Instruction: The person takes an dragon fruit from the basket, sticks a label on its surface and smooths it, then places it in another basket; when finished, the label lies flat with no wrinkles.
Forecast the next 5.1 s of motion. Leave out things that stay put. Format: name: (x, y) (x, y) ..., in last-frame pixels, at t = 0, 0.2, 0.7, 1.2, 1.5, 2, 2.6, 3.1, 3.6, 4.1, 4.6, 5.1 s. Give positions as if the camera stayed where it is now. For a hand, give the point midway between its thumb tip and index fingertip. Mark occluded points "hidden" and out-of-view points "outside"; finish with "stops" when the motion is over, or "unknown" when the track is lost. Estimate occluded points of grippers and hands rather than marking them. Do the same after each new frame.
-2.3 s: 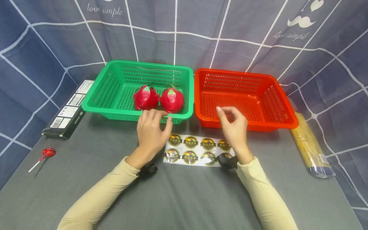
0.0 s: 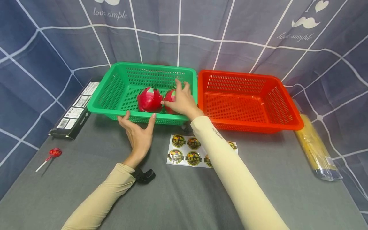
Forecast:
red dragon fruit with green leaves: (172, 102) (172, 102) (172, 102) (171, 101) (171, 101) (172, 101) (171, 99) (171, 98) (170, 96) (173, 93) (179, 90) (189, 104)
right hand: (167, 88) (166, 91) (165, 95) (165, 99) (166, 100) (163, 101) (162, 101) (162, 99) (163, 95) (169, 86) (180, 81) (193, 98)

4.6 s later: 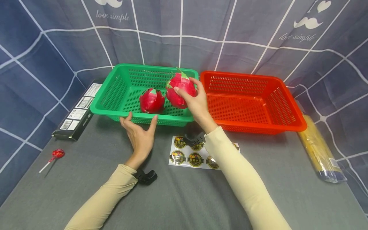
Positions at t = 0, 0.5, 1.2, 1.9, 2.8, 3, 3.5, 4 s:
red dragon fruit with green leaves: (181, 91) (192, 104) (205, 149) (207, 183) (203, 192) (204, 192) stops
left hand: (140, 115) (140, 116) (140, 116) (140, 116) (140, 116) (140, 116) (140, 116) (150, 120)
right hand: (181, 82) (195, 98) (209, 146) (209, 179) (205, 193) (207, 193) (208, 194) (225, 176)

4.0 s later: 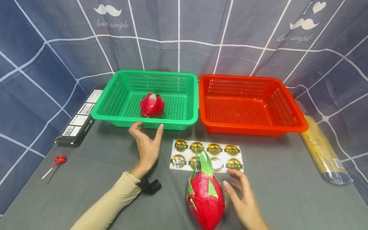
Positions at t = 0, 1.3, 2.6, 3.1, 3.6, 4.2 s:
left hand: (150, 124) (180, 152) unknown
right hand: (225, 178) (196, 142) (185, 145) (184, 146) (184, 148) (188, 146)

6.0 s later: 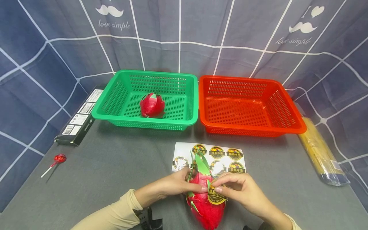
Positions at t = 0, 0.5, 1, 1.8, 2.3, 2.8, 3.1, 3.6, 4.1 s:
red dragon fruit with green leaves: (206, 199) (206, 199) (205, 194) (195, 169) (195, 170) (195, 171) (196, 172) (199, 166) (201, 166)
round gold and black label: (217, 194) (214, 199) (213, 196) (203, 186) (203, 184) (204, 183) (203, 181) (207, 171) (212, 174)
left hand: (202, 185) (201, 185) (202, 176) (191, 156) (192, 158) (193, 159) (193, 159) (191, 153) (191, 155)
right hand: (215, 191) (211, 191) (211, 192) (203, 179) (200, 179) (199, 177) (200, 174) (210, 161) (207, 162)

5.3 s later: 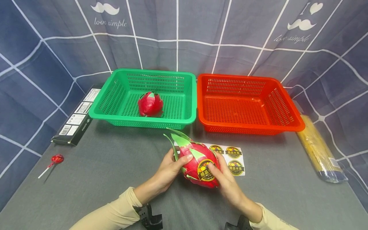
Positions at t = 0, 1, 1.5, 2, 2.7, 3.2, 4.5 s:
red dragon fruit with green leaves: (200, 165) (199, 165) (197, 169) (197, 172) (205, 171) (237, 135) (217, 102)
round gold and black label: (207, 171) (208, 172) (201, 177) (200, 181) (210, 182) (246, 143) (217, 101)
left hand: (188, 153) (189, 154) (189, 155) (191, 157) (190, 149) (197, 131) (204, 116)
right hand: (208, 159) (203, 167) (203, 163) (198, 167) (209, 165) (245, 129) (218, 92)

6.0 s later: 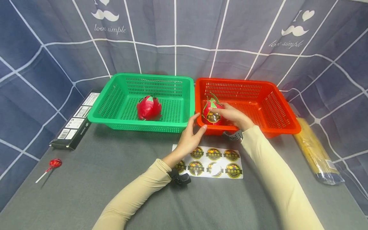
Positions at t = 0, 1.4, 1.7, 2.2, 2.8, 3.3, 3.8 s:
left hand: (202, 119) (176, 130) (136, 121) (117, 117) (120, 118) stops
right hand: (213, 106) (192, 106) (177, 111) (155, 102) (149, 91) (153, 96) (152, 100)

